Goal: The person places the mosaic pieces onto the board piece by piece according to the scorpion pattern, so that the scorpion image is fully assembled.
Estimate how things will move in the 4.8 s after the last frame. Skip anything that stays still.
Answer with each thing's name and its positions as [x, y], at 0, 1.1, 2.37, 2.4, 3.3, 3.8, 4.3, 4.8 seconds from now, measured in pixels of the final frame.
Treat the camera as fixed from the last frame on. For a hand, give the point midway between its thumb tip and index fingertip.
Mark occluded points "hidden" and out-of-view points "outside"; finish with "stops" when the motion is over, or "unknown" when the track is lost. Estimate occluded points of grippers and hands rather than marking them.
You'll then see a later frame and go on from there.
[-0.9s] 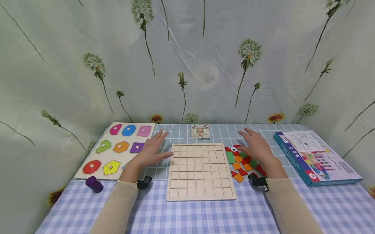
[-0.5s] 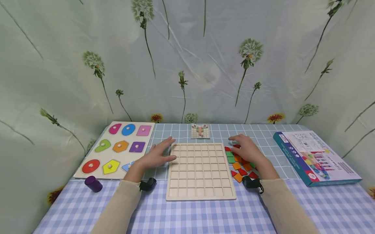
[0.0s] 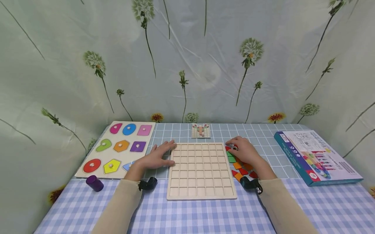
white eye tile: [235, 148] [234, 147] [218, 142] [217, 141] [194, 145] stops
right hand: [227, 148] [231, 148] [216, 142] [215, 142] [191, 144] stops

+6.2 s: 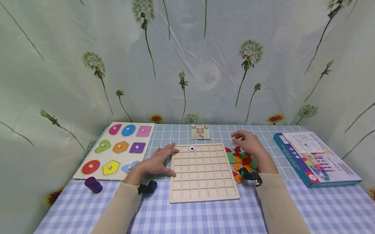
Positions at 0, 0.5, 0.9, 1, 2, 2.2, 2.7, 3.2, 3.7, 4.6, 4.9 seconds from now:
white eye tile: [243, 149] [243, 149] [244, 148] [244, 149] [239, 138] [233, 137] [221, 140] [208, 145] [206, 147] stops
right hand: [231, 138] [239, 145] [242, 149] [242, 150] [234, 138] [230, 138] [219, 139] [206, 144] [205, 146] stops

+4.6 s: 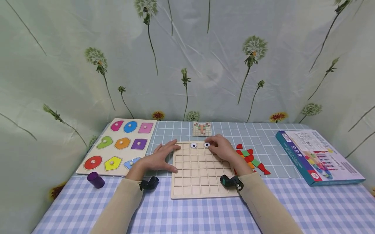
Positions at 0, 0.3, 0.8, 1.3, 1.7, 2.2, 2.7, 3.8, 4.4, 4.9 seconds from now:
red quarter-circle tile: [239, 147] [239, 147] [239, 147] [239, 147] [239, 147] [239, 146] [239, 144] [235, 142] [228, 138] [220, 140]
right hand: [205, 145] [205, 145] [209, 140] [229, 137] [235, 143] [237, 147] [237, 147] [234, 141] [226, 137] [218, 140]

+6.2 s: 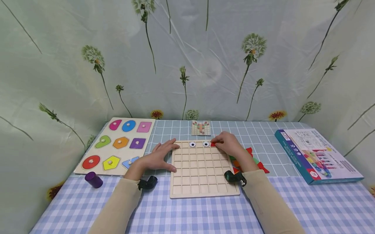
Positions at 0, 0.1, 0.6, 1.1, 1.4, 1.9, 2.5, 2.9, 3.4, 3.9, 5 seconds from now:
red quarter-circle tile: [229, 146] [229, 146] [229, 146] [229, 146] [229, 146] [228, 146] [225, 142] [223, 146] [222, 148] stops
right hand: [212, 144] [212, 143] [214, 145] [223, 143] [226, 144] [226, 146] [223, 141] [223, 144] [221, 148] [220, 149] [223, 147]

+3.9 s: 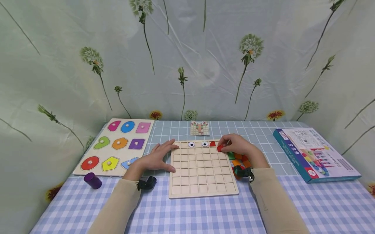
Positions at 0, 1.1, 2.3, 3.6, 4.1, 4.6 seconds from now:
green square tile: [229, 152] [229, 152] [229, 150] [221, 142] [217, 143] [216, 147]
right hand: [218, 149] [222, 147] [228, 150] [220, 142] [216, 144] [213, 148]

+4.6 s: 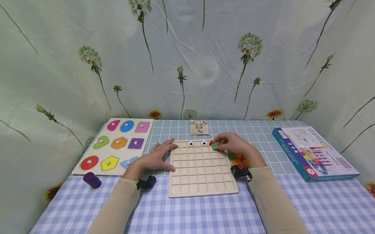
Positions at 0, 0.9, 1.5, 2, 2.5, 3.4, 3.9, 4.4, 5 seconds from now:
small red mosaic tile: hidden hidden hidden hidden [236, 150] [234, 149] [231, 144] [226, 142] [220, 139]
right hand: [213, 147] [212, 150] [213, 148] [221, 144] [228, 145] [232, 150] [229, 145] [225, 141] [217, 140]

